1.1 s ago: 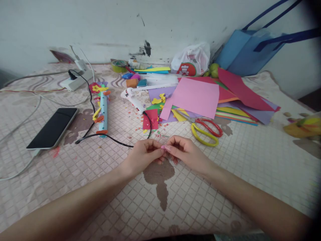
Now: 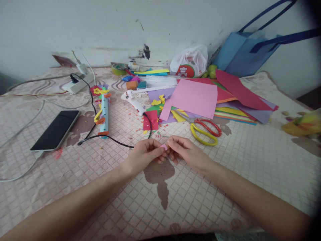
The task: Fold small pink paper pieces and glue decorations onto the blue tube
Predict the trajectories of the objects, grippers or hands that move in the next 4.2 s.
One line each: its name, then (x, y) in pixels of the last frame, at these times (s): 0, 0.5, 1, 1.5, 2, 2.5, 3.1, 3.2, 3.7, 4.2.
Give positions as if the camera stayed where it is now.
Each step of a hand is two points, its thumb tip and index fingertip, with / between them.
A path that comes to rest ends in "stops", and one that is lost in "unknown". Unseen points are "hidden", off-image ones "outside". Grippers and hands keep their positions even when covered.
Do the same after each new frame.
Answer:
small folded pink paper piece: (165, 147) (165, 151) (165, 151) (167, 151) (167, 150) (167, 152) (167, 152) stops
left hand: (168, 149)/(165, 152) (169, 149)/(166, 154) (167, 148)/(166, 154) (167, 150)/(167, 156) (168, 152)/(168, 154) (170, 156)/(167, 154) (166, 153)/(168, 152) stops
right hand: (167, 144)/(168, 152) (166, 147)/(169, 153) (166, 150)/(168, 155) stops

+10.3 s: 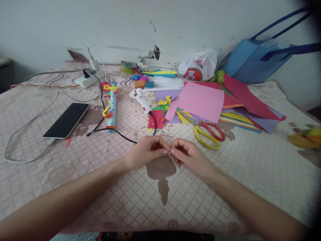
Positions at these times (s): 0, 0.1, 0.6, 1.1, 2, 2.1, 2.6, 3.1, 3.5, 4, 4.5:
left hand: (170, 152)/(169, 152) (170, 152)/(168, 152) (171, 152)/(167, 149) (171, 152)/(167, 148) (170, 152)/(167, 146) (169, 152)/(168, 147) (170, 155)/(168, 145) stops

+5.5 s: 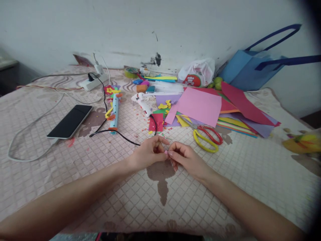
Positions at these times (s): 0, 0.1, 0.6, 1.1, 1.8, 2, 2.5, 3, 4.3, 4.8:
small folded pink paper piece: (167, 153) (167, 152) (164, 152) (162, 151) (164, 150) (166, 146) (163, 146) (162, 146) (164, 147) (165, 147)
left hand: (171, 156)/(170, 146) (172, 156)/(169, 145) (169, 155)/(170, 142) (165, 152)/(171, 135) (166, 148)/(166, 139) (166, 141)/(166, 141) (165, 146)/(164, 140) (164, 145)/(164, 141) (165, 148)/(166, 141) (165, 149)/(166, 142)
right hand: (169, 152)/(171, 156) (169, 150)/(171, 155) (171, 143)/(168, 154) (164, 149)/(167, 152) (165, 147)/(167, 151) (169, 145)/(170, 148) (169, 150)/(163, 148) (168, 149)/(163, 150) (167, 146)/(166, 145) (166, 147)/(168, 148)

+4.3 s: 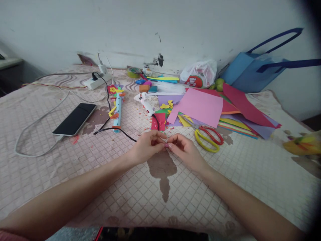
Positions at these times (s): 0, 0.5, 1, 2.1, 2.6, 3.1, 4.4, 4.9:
right hand: (169, 144)/(169, 144) (168, 146)/(170, 146) (170, 143)/(170, 145) (168, 145)/(170, 147) (167, 147)/(169, 148) (169, 148)/(170, 150) (173, 144)/(168, 143) (172, 144)/(168, 146)

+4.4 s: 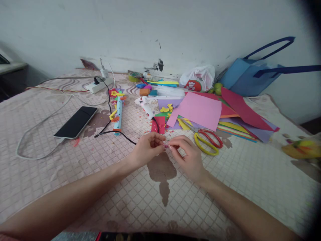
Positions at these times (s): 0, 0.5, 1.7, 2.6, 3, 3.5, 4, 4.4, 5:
left hand: (167, 148)/(165, 140) (166, 148)/(167, 141) (169, 147)/(166, 147) (165, 148)/(166, 149) (166, 148)/(166, 149) stops
right hand: (172, 147)/(168, 147) (171, 147)/(168, 149) (171, 147)/(169, 148) (172, 148)/(167, 148) (171, 148)/(168, 150) (171, 146)/(170, 151) (174, 142)/(171, 149) (171, 147)/(171, 152) (169, 146)/(172, 154)

